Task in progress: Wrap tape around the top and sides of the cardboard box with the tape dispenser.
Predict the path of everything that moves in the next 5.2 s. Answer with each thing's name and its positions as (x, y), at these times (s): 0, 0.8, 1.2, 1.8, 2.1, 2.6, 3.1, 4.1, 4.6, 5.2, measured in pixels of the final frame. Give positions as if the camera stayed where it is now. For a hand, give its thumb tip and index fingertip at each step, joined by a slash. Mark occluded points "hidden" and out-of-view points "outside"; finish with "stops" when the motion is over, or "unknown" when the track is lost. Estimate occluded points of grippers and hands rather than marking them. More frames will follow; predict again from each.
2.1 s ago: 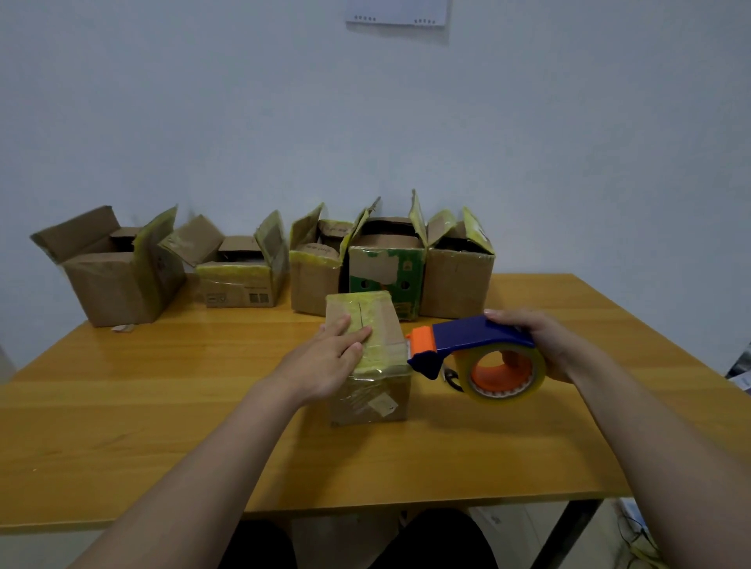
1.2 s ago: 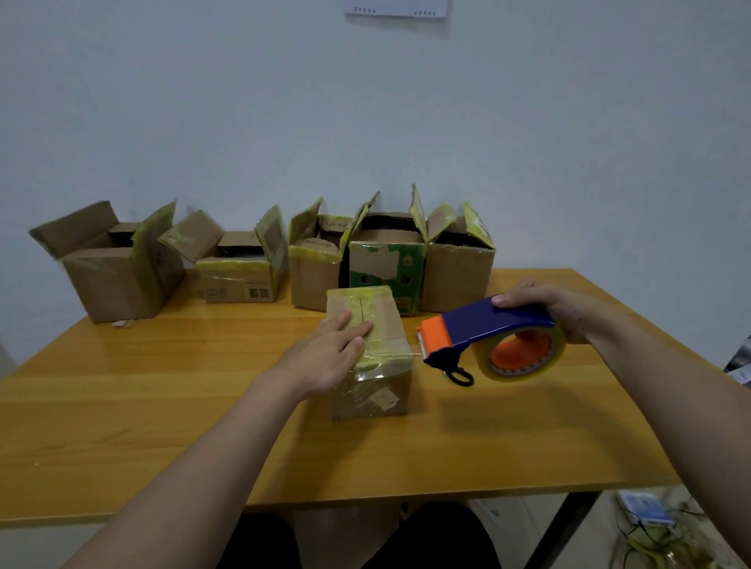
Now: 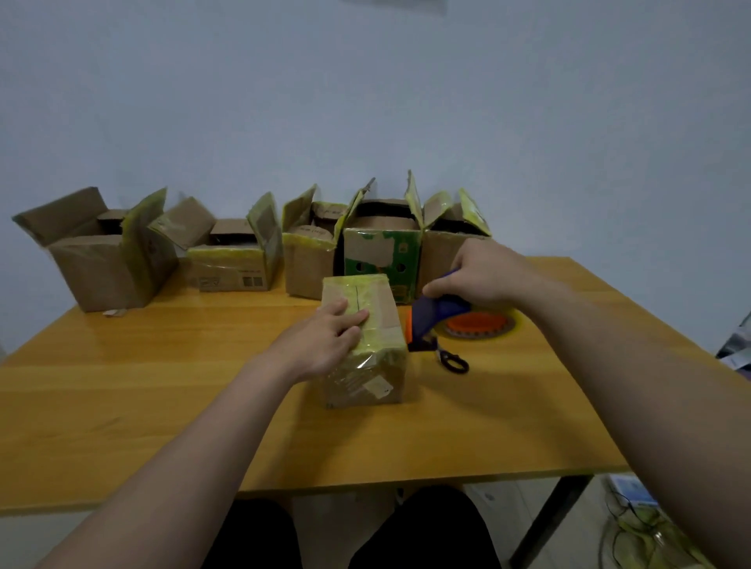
blue and orange tape dispenser: (455, 317) (367, 257) (361, 271) stops
small taped cardboard box: (364, 340) (343, 347) (349, 366) stops
left hand: (362, 323)/(369, 306) (315, 311)/(323, 308) (319, 308)/(333, 314) (306, 279)/(321, 272) (293, 318)/(299, 301) (326, 368)/(297, 301) (297, 324)/(297, 305) (305, 326)/(310, 322) (302, 333)/(285, 307) (286, 333)/(280, 381)
right hand: (419, 289)/(465, 298) (390, 220)/(380, 262) (382, 249)/(363, 272) (387, 253)/(364, 273) stops

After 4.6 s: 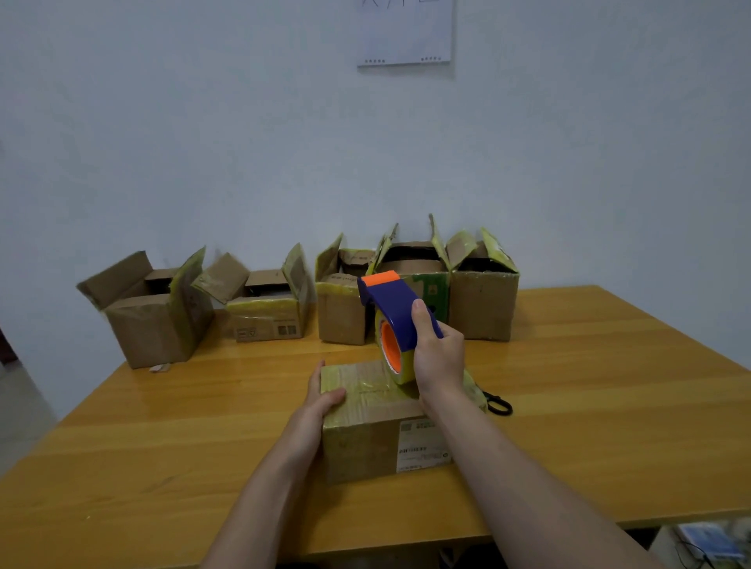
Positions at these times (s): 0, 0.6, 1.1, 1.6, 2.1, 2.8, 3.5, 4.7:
blue and orange tape dispenser: (397, 321) (397, 322) (398, 320) (412, 314) (459, 305) (441, 310) (462, 332) (462, 341)
small taped cardboard box: (393, 419) (394, 420) (394, 418) (394, 411) (389, 396) (396, 393) (402, 396) (402, 396)
left hand: (345, 383)/(324, 356) (331, 384)/(327, 433) (334, 367)/(327, 402) (374, 359)/(360, 343) (378, 386)/(395, 372) (438, 407)/(407, 406) (395, 337)/(392, 350) (375, 318)/(413, 329)
right hand: (420, 303)/(400, 322) (421, 304)/(400, 322) (420, 303)/(400, 319) (435, 299)/(410, 317) (488, 282)/(466, 301) (470, 291)/(448, 304) (486, 299)/(468, 320) (485, 307)/(455, 325)

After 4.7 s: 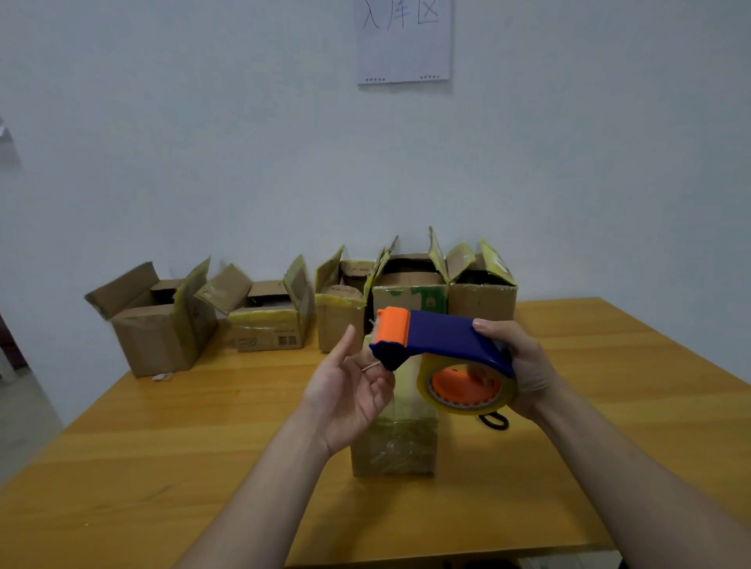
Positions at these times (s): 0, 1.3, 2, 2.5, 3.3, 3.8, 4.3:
blue and orange tape dispenser: (452, 355) (454, 380) (487, 392) (481, 397) (482, 400) (511, 403) (531, 410)
left hand: (368, 332)/(407, 343) (369, 375)/(376, 378) (363, 396)/(358, 404) (366, 404)/(357, 409) (390, 374)/(387, 355) (393, 380)/(387, 355) (420, 394)/(388, 357)
right hand: (473, 323)/(446, 339) (465, 338)/(451, 367) (476, 350)/(487, 379) (460, 356)/(472, 381) (456, 354)/(471, 382) (493, 356)/(500, 389) (513, 371)/(528, 399)

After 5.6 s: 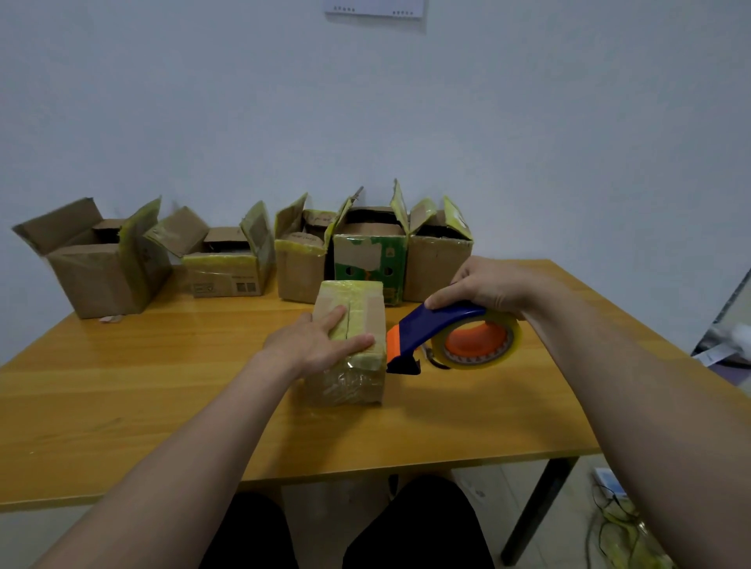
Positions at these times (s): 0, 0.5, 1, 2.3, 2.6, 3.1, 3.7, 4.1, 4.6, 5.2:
blue and orange tape dispenser: (458, 334) (458, 368) (457, 301) (342, 277) stops
small taped cardboard box: (349, 344) (349, 343) (340, 339) (340, 365) stops
left hand: (374, 335)/(344, 302) (374, 335)/(345, 304) (351, 329)/(299, 306) (293, 305)/(301, 282) (291, 319)/(294, 300) (319, 368)/(278, 295) (295, 316)/(283, 316) (282, 332)/(284, 315) (285, 311)/(272, 348) (283, 324)/(270, 364)
right hand: (419, 298)/(448, 315) (419, 341)/(447, 350) (447, 263)/(469, 294) (365, 259)/(348, 273) stops

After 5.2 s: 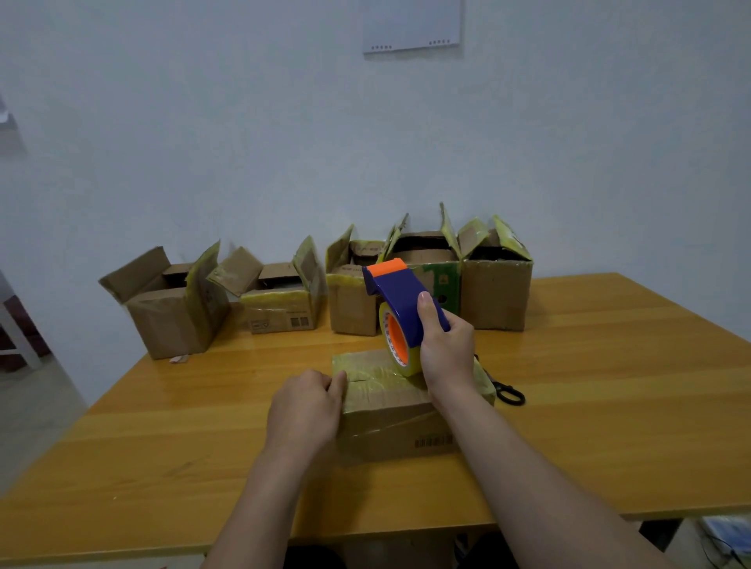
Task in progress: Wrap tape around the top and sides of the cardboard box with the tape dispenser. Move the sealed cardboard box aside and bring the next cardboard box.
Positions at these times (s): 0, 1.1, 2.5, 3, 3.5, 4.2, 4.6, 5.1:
blue and orange tape dispenser: (402, 311) (402, 312) (431, 304) (588, 323) (698, 330) (660, 323) (640, 319) (626, 318)
small taped cardboard box: (404, 406) (404, 405) (405, 409) (472, 377) (596, 340) (591, 301) (581, 278) (562, 278)
left hand: (343, 364)/(332, 408) (341, 355)/(335, 393) (380, 438)/(373, 364) (448, 401)/(414, 343) (596, 349)/(547, 318) (595, 324)/(579, 304) (575, 289)/(568, 288) (536, 279)/(523, 259)
right hand: (426, 295)/(409, 305) (427, 294)/(408, 305) (455, 290)/(431, 305) (596, 319)/(600, 352) (710, 330)/(682, 351) (654, 330)/(647, 340) (632, 328)/(628, 342) (618, 329)/(614, 348)

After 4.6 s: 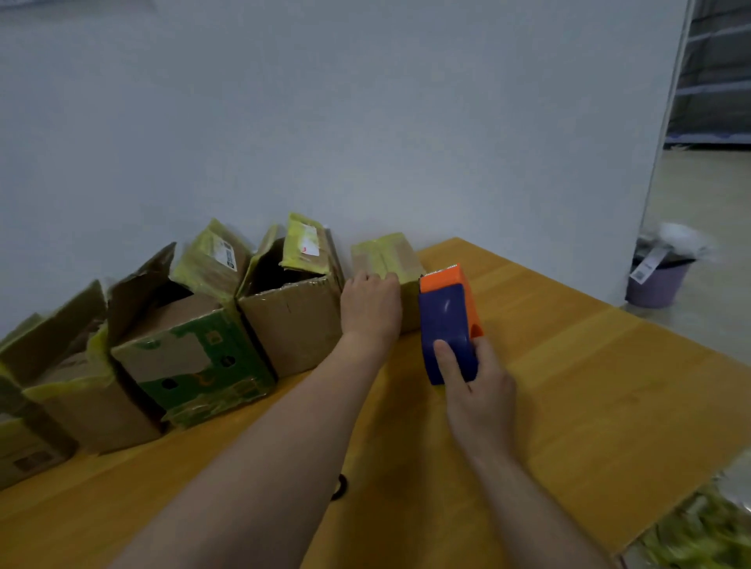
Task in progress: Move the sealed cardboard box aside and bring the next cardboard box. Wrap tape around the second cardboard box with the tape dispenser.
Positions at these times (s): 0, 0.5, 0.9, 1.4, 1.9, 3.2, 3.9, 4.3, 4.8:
blue and orange tape dispenser: (448, 325) (433, 329) (407, 336) (370, 292) outside outside outside outside outside
small taped cardboard box: (390, 277) (351, 297) stops
brown cardboard box with black lettering: (293, 305) (299, 300) (309, 301) (288, 289) (177, 525) outside outside outside outside
left hand: (391, 290)/(386, 289) (333, 298)/(308, 278) (300, 299)/(302, 274) (267, 284)/(267, 252) (51, 532)/(19, 491) outside outside outside outside
right hand: (440, 342)/(444, 358) (426, 348)/(431, 371) (402, 356)/(401, 368) (368, 320)/(365, 331) outside/(60, 371) outside outside outside outside

